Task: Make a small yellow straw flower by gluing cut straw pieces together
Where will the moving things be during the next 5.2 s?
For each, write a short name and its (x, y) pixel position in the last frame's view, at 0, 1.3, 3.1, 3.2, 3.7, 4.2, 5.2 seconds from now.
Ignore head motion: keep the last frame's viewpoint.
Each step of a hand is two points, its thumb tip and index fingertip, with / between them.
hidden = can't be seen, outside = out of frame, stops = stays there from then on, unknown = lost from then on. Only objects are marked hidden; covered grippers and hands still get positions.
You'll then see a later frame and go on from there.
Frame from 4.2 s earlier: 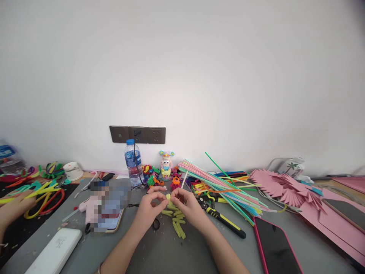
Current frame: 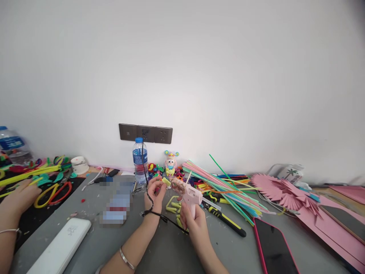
pink hot glue gun: (189, 195) (187, 195) (94, 204) stops
right hand: (182, 202)/(182, 213) (180, 203)/(182, 215) (79, 246)/(83, 225) (98, 253)/(95, 239) (172, 209)/(171, 207) (177, 199)/(177, 199) (182, 190)/(180, 189)

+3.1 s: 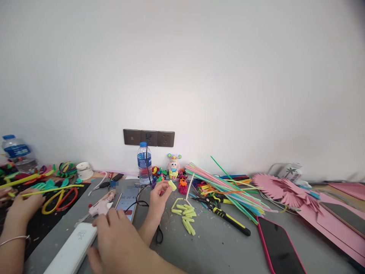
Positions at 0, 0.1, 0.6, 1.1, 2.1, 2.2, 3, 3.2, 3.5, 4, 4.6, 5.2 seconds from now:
glued yellow straw flower: (172, 185) (172, 185) (172, 185) (172, 185) (174, 187) (174, 187) (181, 195) (182, 195) (183, 198) stops
cut yellow straw piece: hidden hidden hidden (181, 198) (187, 196) (187, 196) (184, 192) (183, 193) (186, 191) stops
left hand: (171, 186)/(168, 189) (172, 186)/(170, 189) (171, 186)/(171, 189) (172, 186)/(171, 190) (174, 188)/(173, 191) (174, 188)/(173, 191) (182, 194)/(184, 196) (182, 195)/(184, 196) (184, 196)/(184, 200) stops
right hand: (93, 248)/(95, 227) (112, 253)/(109, 240) (178, 211)/(177, 209) (183, 201)/(183, 200) (187, 191)/(185, 190) (187, 192)/(186, 191) (185, 194)/(183, 194) (183, 195)/(184, 198) (185, 192)/(187, 196) (187, 191)/(187, 195) (188, 191)/(184, 189) (188, 193)/(187, 191)

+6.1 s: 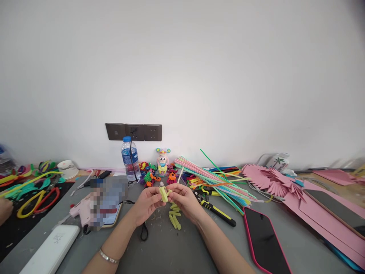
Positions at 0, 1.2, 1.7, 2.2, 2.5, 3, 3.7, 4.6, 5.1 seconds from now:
cut yellow straw piece: (169, 193) (170, 191) (174, 188) (175, 191) (176, 186) (174, 186) (175, 192) (175, 186) (168, 189)
right hand: (169, 193)/(166, 188) (172, 186)/(173, 179) (173, 186)/(172, 183) (173, 187)/(174, 187) (175, 185)/(177, 188) (172, 186)/(174, 187) (177, 194)/(176, 194) (178, 190)/(179, 193) (168, 192)/(170, 196)

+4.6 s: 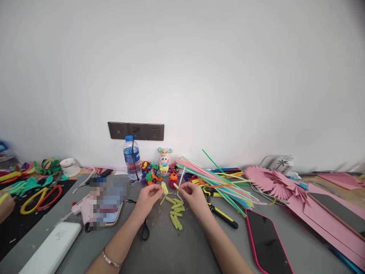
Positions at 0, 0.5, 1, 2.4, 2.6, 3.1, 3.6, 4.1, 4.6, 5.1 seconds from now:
cut yellow straw piece: (176, 186) (170, 189) (169, 191) (170, 190) (169, 190) hidden hidden hidden hidden hidden
right hand: (179, 190)/(180, 193) (169, 192)/(172, 196) (169, 193)/(171, 197) (170, 192)/(171, 196) (171, 193)/(171, 196) (170, 193)/(171, 197) (170, 193)/(171, 194) (170, 192)/(170, 195) (168, 192)/(167, 191) (169, 192)/(169, 194)

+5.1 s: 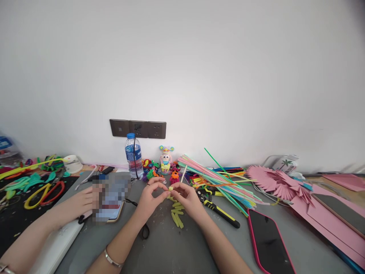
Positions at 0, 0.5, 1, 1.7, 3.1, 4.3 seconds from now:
glued yellow straw flower: (171, 189) (174, 187) (176, 186) (184, 180) (193, 176) (190, 177)
left hand: (168, 190)/(168, 193) (162, 182)/(163, 184) (154, 175)/(150, 189) (161, 181)/(160, 184) (165, 188)/(163, 185) (167, 193)/(167, 188)
right hand: (170, 190)/(170, 192) (176, 184)/(175, 187) (178, 182)/(177, 186) (186, 177)/(185, 179) (196, 173)/(195, 177) (192, 174)/(192, 178)

